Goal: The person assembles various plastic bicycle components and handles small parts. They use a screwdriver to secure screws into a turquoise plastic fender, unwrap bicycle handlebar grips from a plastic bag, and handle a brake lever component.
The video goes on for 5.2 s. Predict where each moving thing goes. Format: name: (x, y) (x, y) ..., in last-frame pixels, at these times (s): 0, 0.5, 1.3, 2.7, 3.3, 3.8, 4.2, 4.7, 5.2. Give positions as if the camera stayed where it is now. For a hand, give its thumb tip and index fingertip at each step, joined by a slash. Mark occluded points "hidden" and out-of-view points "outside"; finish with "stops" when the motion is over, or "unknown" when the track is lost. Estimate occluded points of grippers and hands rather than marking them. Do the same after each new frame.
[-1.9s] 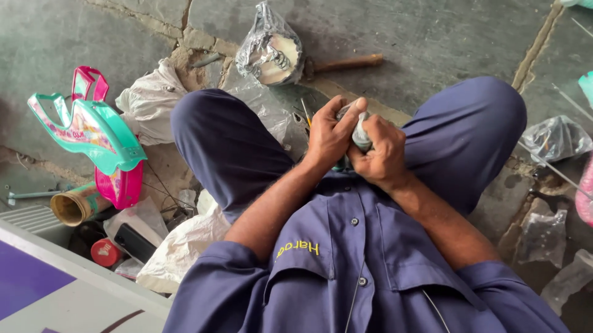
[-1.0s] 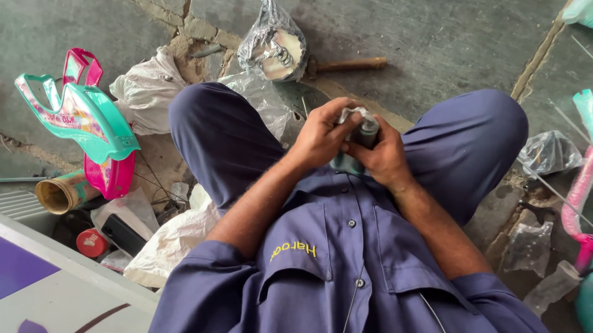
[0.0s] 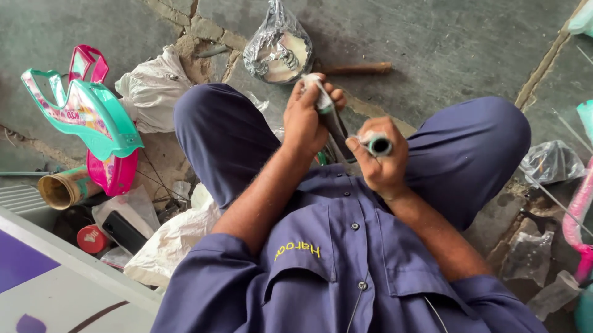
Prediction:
black handlebar grip with teal ends: (376, 148) (396, 125) (463, 115) (437, 118) (492, 194) (494, 187) (492, 201) stops
black handlebar grip with teal ends: (335, 128) (377, 118) (362, 129) (445, 147) (483, 184) (496, 196) (498, 206) stops
pair of black grips with pink ends: hidden hidden hidden hidden (425, 225) (425, 225) (436, 205) (478, 164) (394, 134)
clear plastic grip wrapper: (318, 93) (341, 101) (355, 123) (306, 114) (299, 134) (309, 126) (307, 147) hidden hidden
clear plastic grip wrapper: hidden hidden hidden hidden (428, 224) (428, 224) (442, 201) (492, 159) (398, 130)
left hand: (316, 84)/(323, 79) (333, 96)/(337, 106) (349, 140)/(345, 123) (290, 106)/(289, 95) (302, 131)/(303, 133) (305, 132)/(314, 125) (319, 125)/(317, 124) (381, 160)/(387, 123) (391, 124)/(388, 125)
right hand: (344, 144)/(361, 138) (363, 131)/(384, 110) (505, 105)/(483, 98) (448, 127)/(448, 119) (458, 188)/(475, 192) (427, 206)/(454, 204) (424, 201)/(437, 200) (451, 169)/(475, 146) (377, 141)/(394, 139)

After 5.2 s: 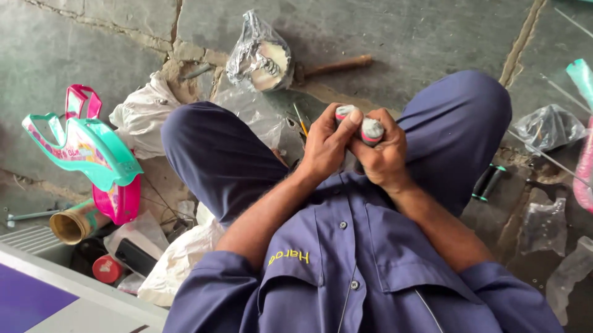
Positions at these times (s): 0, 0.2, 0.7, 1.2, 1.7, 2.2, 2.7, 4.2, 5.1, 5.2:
pair of black grips with pink ends: (359, 126) (352, 133) (344, 136) (349, 152) (349, 144) (351, 150) (359, 141) (522, 152) (510, 183) (510, 183)
clear plastic grip wrapper: (359, 122) (354, 130) (345, 135) (343, 142) (344, 130) (312, 121) (347, 138) (250, 139) (293, 160) (298, 162)
black brake lever: (543, 227) (543, 227) (543, 227) (543, 227) (543, 227) (543, 227) (543, 227) (543, 227) (543, 227) (548, 212)
clear plastic brake lever bag: (543, 227) (543, 227) (543, 227) (543, 227) (543, 227) (543, 227) (543, 227) (543, 227) (543, 227) (547, 210)
left hand: (358, 117)/(357, 117) (352, 115)/(351, 119) (345, 113)/(346, 120) (355, 139)/(353, 114) (345, 122)/(336, 126) (307, 100)/(312, 102) (356, 163)/(358, 137) (233, 132)/(235, 117) (308, 157)/(311, 159) (289, 144)/(300, 155)
right hand: (348, 136)/(364, 130) (345, 136)/(361, 135) (339, 146)/(353, 139) (343, 148)/(357, 124) (342, 144)/(352, 138) (342, 150)/(360, 152) (402, 116)/(384, 107) (508, 131)/(530, 130) (509, 199)/(538, 201) (508, 207)/(546, 212)

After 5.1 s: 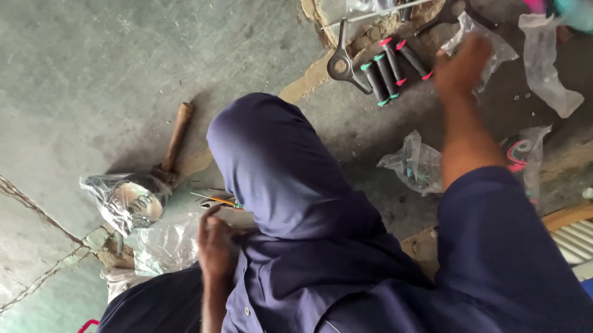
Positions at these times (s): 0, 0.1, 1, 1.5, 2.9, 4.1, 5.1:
black brake lever: (482, 51) (475, 45) (397, 75) (137, 286) (112, 236) (135, 221) (180, 201)
clear plastic brake lever bag: (482, 48) (473, 44) (402, 62) (137, 275) (108, 229) (132, 212) (171, 193)
yellow utility knife: (215, 199) (215, 199) (215, 199) hidden (217, 137) (234, 183) (205, 215)
left hand: (219, 221)/(228, 214) (196, 227)/(216, 220) (197, 226)/(197, 214) (189, 254)/(141, 235) (142, 198)/(147, 198) (155, 188)/(156, 190) (199, 179)/(196, 179)
right hand: (441, 55)/(467, 34) (449, 61)/(485, 34) (410, 42)/(416, 19) (188, 219)/(190, 208) (231, 135)/(226, 127) (248, 177)/(238, 171) (200, 175)/(206, 175)

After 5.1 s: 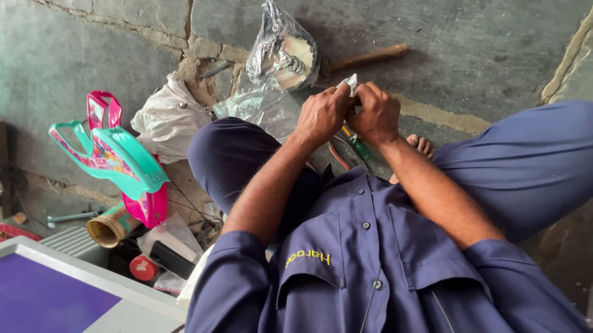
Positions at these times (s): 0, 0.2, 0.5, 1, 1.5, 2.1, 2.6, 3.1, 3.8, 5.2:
black brake lever: (352, 102) (346, 98) (346, 98) (326, 106) (355, 106) (368, 111) (355, 118) (351, 125) (353, 111) (413, 60)
clear plastic brake lever bag: (350, 88) (340, 87) (346, 90) (326, 93) (346, 101) (368, 102) (355, 109) (355, 113) (348, 96) (340, 70)
left hand: (348, 99)/(343, 96) (347, 99)/(342, 96) (345, 94)/(338, 90) (330, 102)/(325, 101) (331, 86)/(319, 85) (358, 103)/(344, 94) (349, 97)/(347, 88) (348, 91)/(348, 82) (335, 78)/(336, 81) (282, 61)/(282, 58)
right hand: (351, 96)/(359, 102) (351, 91)/(356, 96) (352, 94)/(349, 86) (333, 98)/(340, 95) (379, 94)/(374, 79) (379, 78)/(379, 78) (368, 89)/(366, 76) (378, 91)/(368, 92) (362, 95)/(367, 87) (463, 68)/(454, 70)

